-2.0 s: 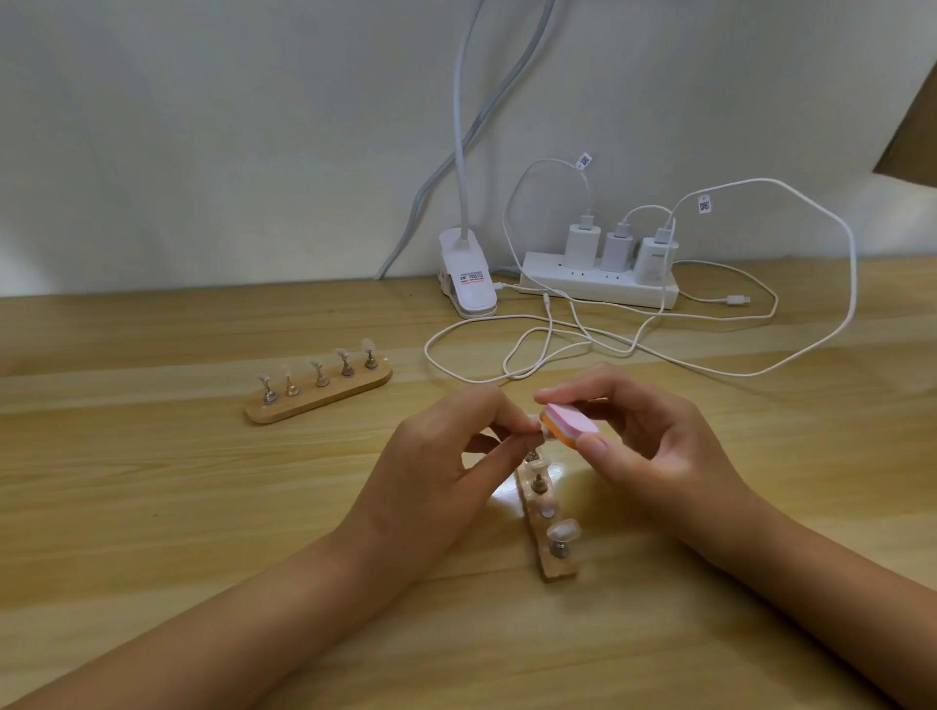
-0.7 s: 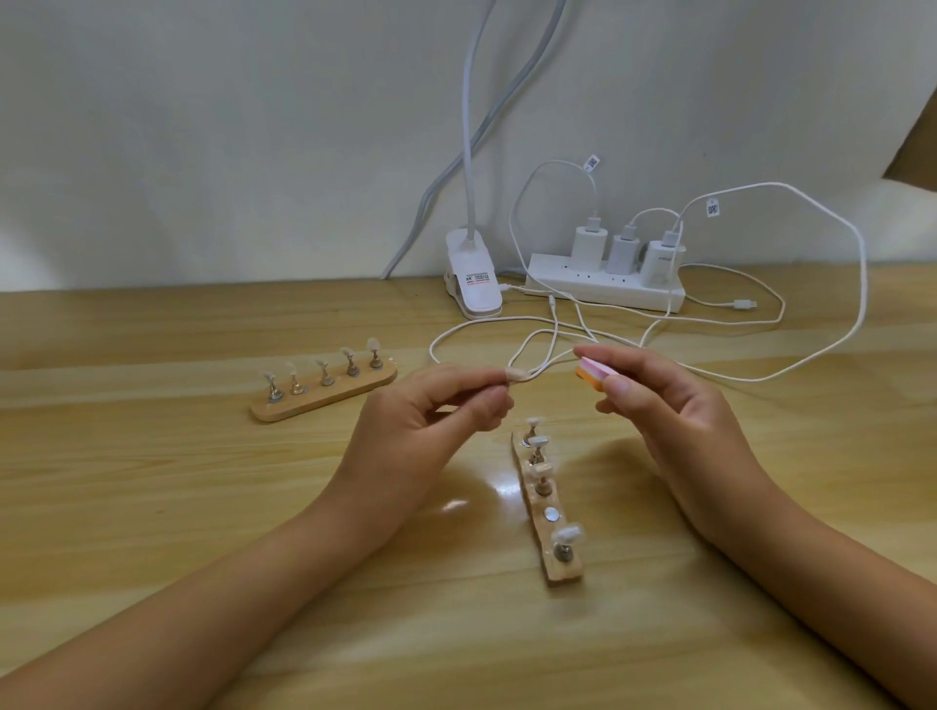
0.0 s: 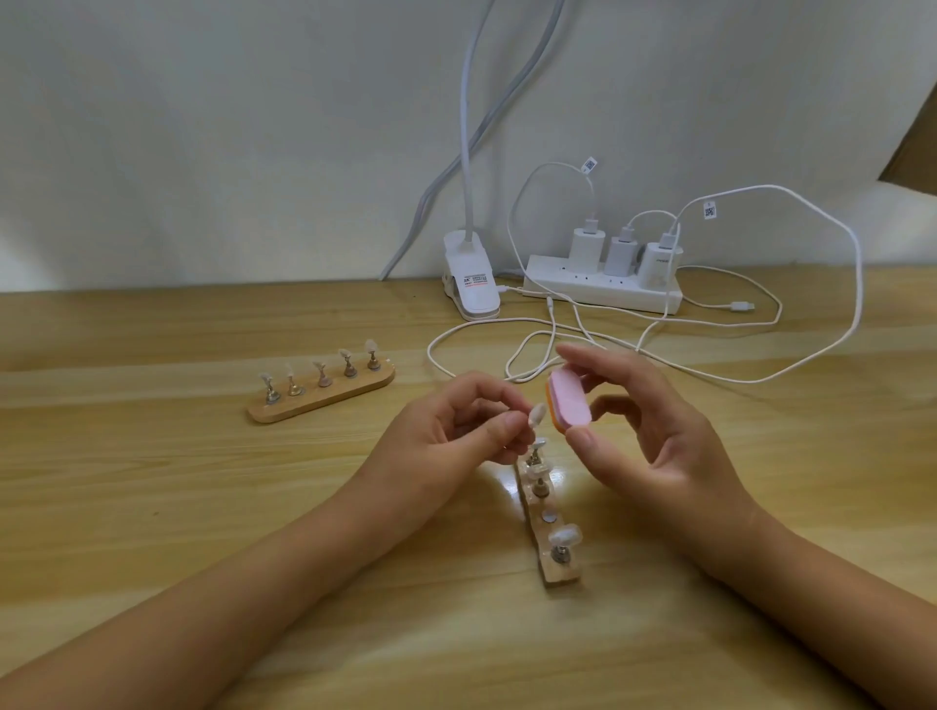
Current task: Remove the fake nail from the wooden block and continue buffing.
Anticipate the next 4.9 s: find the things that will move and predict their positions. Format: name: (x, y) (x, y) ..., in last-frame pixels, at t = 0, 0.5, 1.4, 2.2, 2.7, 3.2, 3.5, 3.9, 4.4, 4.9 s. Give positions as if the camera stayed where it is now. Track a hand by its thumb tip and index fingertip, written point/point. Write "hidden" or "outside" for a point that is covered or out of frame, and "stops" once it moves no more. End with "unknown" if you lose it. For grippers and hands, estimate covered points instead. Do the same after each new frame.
pink and orange nail buffer: (568, 398) (566, 403) (557, 414) (549, 436) (540, 441) (547, 432) (554, 426) (555, 435) (580, 386) (555, 420)
left hand: (519, 421)/(531, 411) (521, 422)/(531, 410) (529, 431)/(542, 432) (534, 445)/(521, 466) (523, 434)/(521, 457) (539, 438)/(532, 457) stops
right hand: (566, 430)/(558, 353) (571, 429)/(554, 365) (561, 439)/(541, 373) (539, 466)/(546, 398) (541, 465)/(531, 391) (549, 456)/(535, 391) (554, 449)/(537, 395) (554, 458)/(538, 398) (563, 408)/(561, 373) (550, 454)/(541, 399)

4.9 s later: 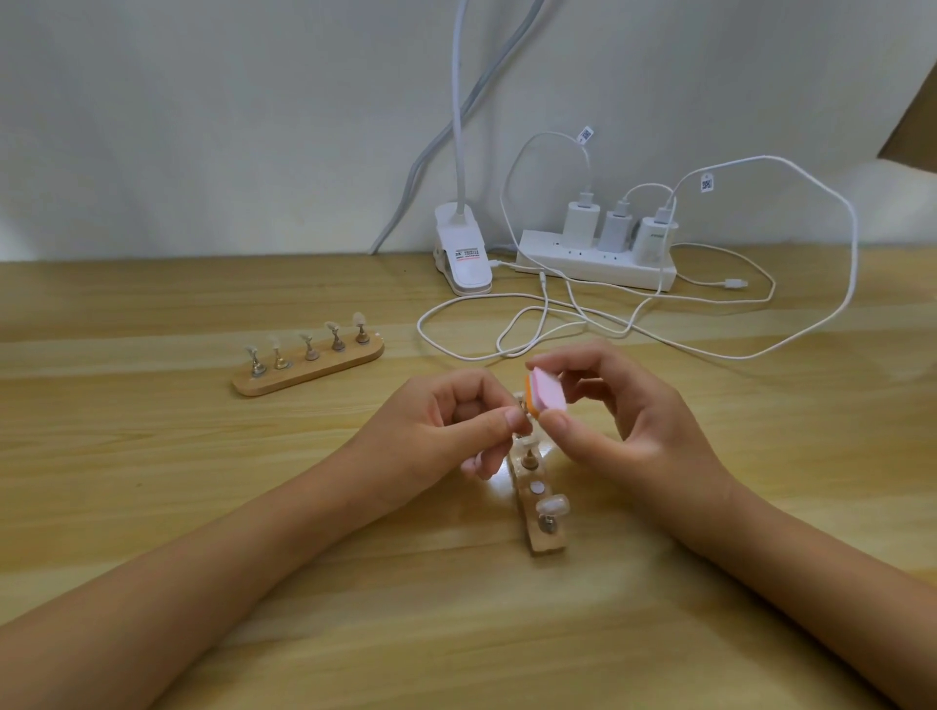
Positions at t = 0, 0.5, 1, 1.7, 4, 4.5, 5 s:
pink and orange nail buffer: (545, 391) (571, 371) (549, 394) (543, 395) (574, 463) stops
clear fake nail on metal holder: (521, 404) (528, 393) (527, 404) hidden (513, 381) stops
left hand: (530, 416)/(522, 430) (516, 407)/(530, 405) (522, 412)/(529, 416) (528, 411)/(524, 422) (508, 392)/(508, 410) (508, 390)/(515, 408) (506, 389)/(506, 407)
right hand: (539, 424)/(531, 370) (571, 391)/(554, 343) (549, 416)/(535, 354) (540, 420)/(530, 350) unknown

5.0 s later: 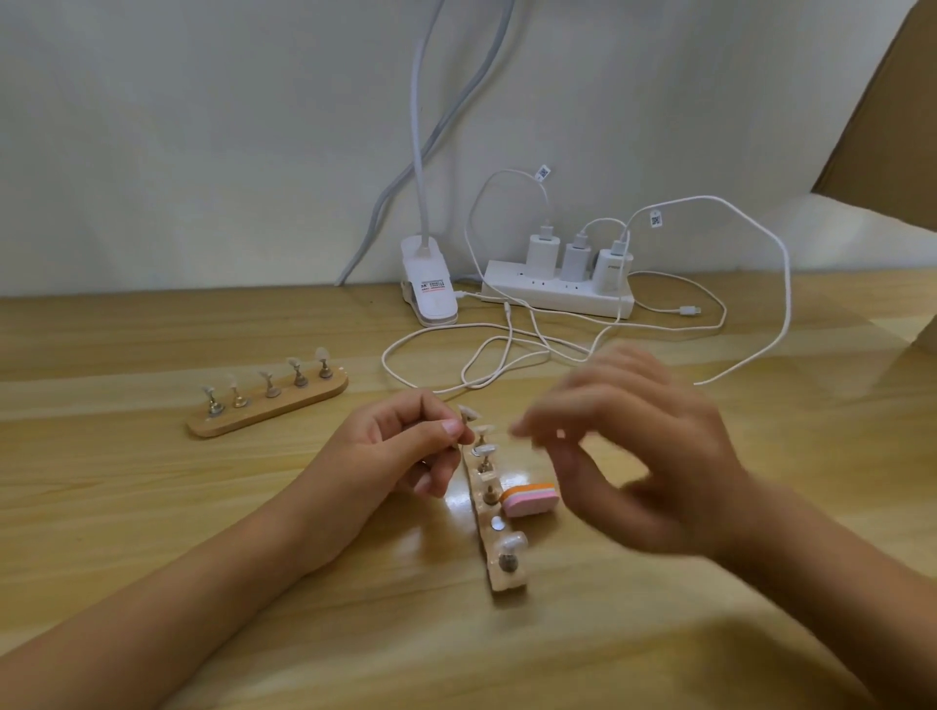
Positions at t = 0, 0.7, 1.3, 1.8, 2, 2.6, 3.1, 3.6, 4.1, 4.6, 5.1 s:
pink and orange nail buffer: (530, 499) (530, 499) (530, 382) (497, 432) (489, 448) (510, 415) (517, 417) (505, 427) (507, 442) (501, 459) (496, 456)
clear fake nail on metal holder: (467, 416) (466, 415) (480, 421) (482, 425) (482, 427) (484, 432) (487, 436) (485, 435) hidden hidden hidden
left hand: (462, 427)/(463, 445) (461, 423)/(471, 444) (473, 433)/(492, 439) (475, 447)/(481, 459) (473, 447)/(475, 457) (475, 442)/(483, 448) (486, 444)/(489, 460) (478, 451)/(493, 454) (491, 449)/(498, 453) stops
right hand: (540, 431)/(511, 433) (554, 398)/(544, 408) (515, 413)/(515, 357) (479, 473)/(495, 396) (475, 483)/(488, 403) (497, 451)/(510, 382) (492, 453)/(513, 396) (493, 463)/(501, 399) (489, 471)/(505, 419) (480, 487)/(500, 414) (478, 483)/(491, 412)

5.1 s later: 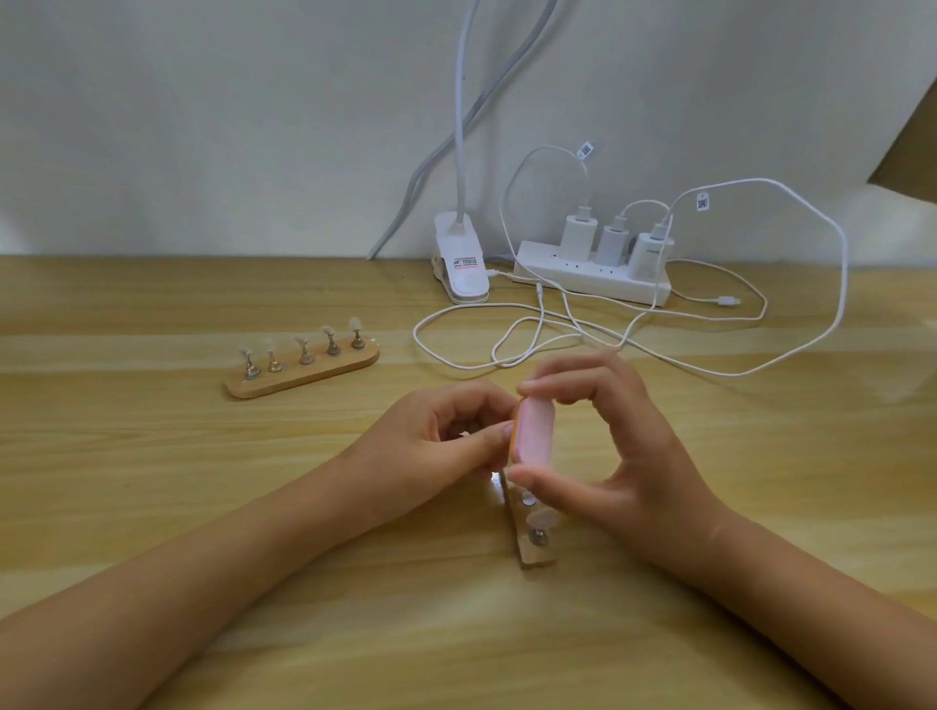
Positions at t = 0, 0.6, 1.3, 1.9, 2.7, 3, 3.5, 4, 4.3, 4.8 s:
pink and orange nail buffer: (533, 430) (579, 358) (545, 416) (549, 399) (549, 398) (551, 406) (564, 384) (560, 386) (557, 386) (547, 409)
left hand: (524, 427)/(533, 433) (516, 420)/(527, 427) (526, 428)/(540, 421) (520, 421)/(526, 422) (519, 420)/(526, 421) (525, 423)/(527, 422) (518, 417)/(523, 415) (510, 412)/(519, 416) (512, 413)/(520, 418) (516, 425)/(525, 420)
right hand: (513, 456)/(529, 387) (555, 388)/(570, 336) (535, 439)/(530, 386) (537, 434)/(541, 370) (539, 430)/(534, 361) (542, 430)/(532, 369) (546, 418)/(548, 346) (538, 414)/(550, 357) (535, 419)/(545, 360) (533, 439)/(536, 366)

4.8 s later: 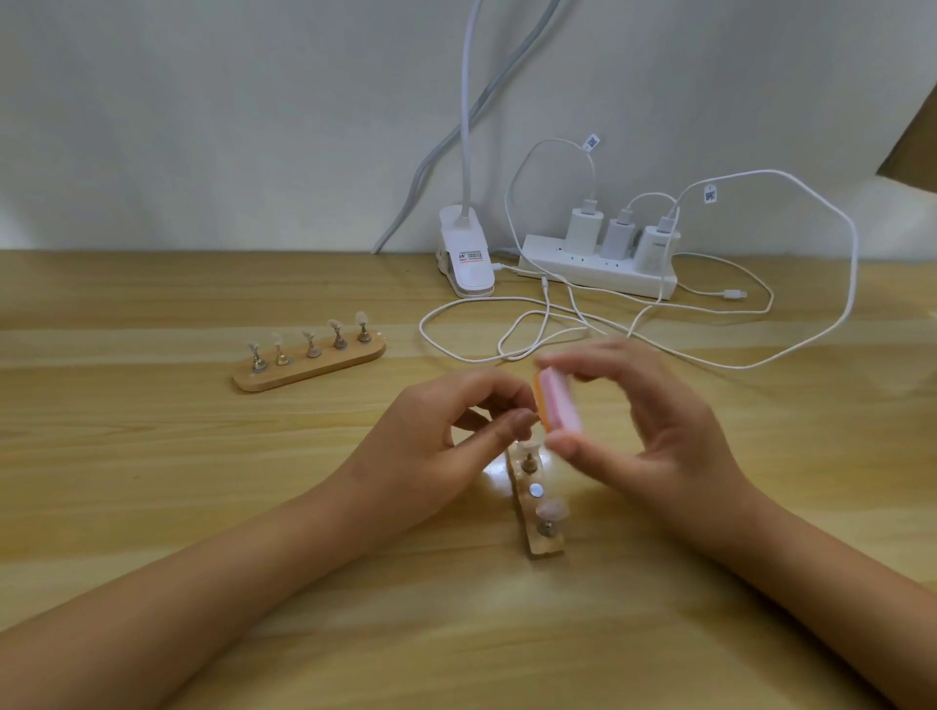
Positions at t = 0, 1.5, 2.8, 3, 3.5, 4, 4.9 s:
pink and orange nail buffer: (556, 401) (554, 401) (583, 358) (570, 373) (565, 388) (564, 396) (553, 392)
clear fake nail on metal holder: (536, 416) (529, 399) (528, 370) (531, 378) (529, 394) (536, 400) (527, 396)
left hand: (525, 417)/(534, 412) (526, 404)/(529, 411) (515, 387)/(533, 381) (523, 389)/(534, 397) (516, 410)/(533, 404) (531, 414)/(541, 413) (533, 413)/(522, 414)
right hand: (542, 431)/(545, 358) (535, 432)/(552, 357) (577, 388)/(575, 322) (562, 400)/(559, 331) (547, 418)/(554, 343) (543, 431)/(563, 352) (530, 427)/(540, 350)

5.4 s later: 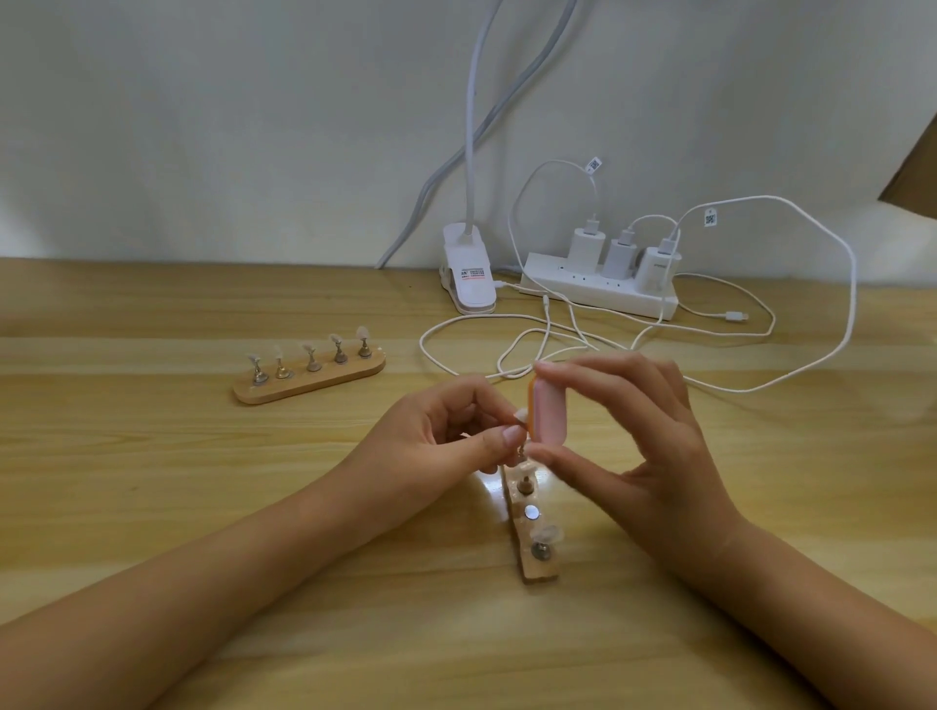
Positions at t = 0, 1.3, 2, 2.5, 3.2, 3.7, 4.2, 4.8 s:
pink and orange nail buffer: (548, 411) (541, 435) (542, 432) (544, 437) (546, 421) (576, 393) (539, 436) (551, 416)
left hand: (519, 437)/(520, 435) (511, 426)/(530, 412) (517, 437)/(530, 437) (523, 440)/(533, 435) (516, 432)/(533, 423) (512, 421)/(524, 412) (510, 432)/(526, 418) (511, 435)/(517, 429)
right hand: (527, 441)/(540, 364) (522, 457)/(530, 388) (524, 458)/(540, 385) (523, 460)/(545, 385) (535, 450)/(538, 369) (553, 421)/(561, 363) (525, 466)/(532, 385) (529, 458)/(543, 390)

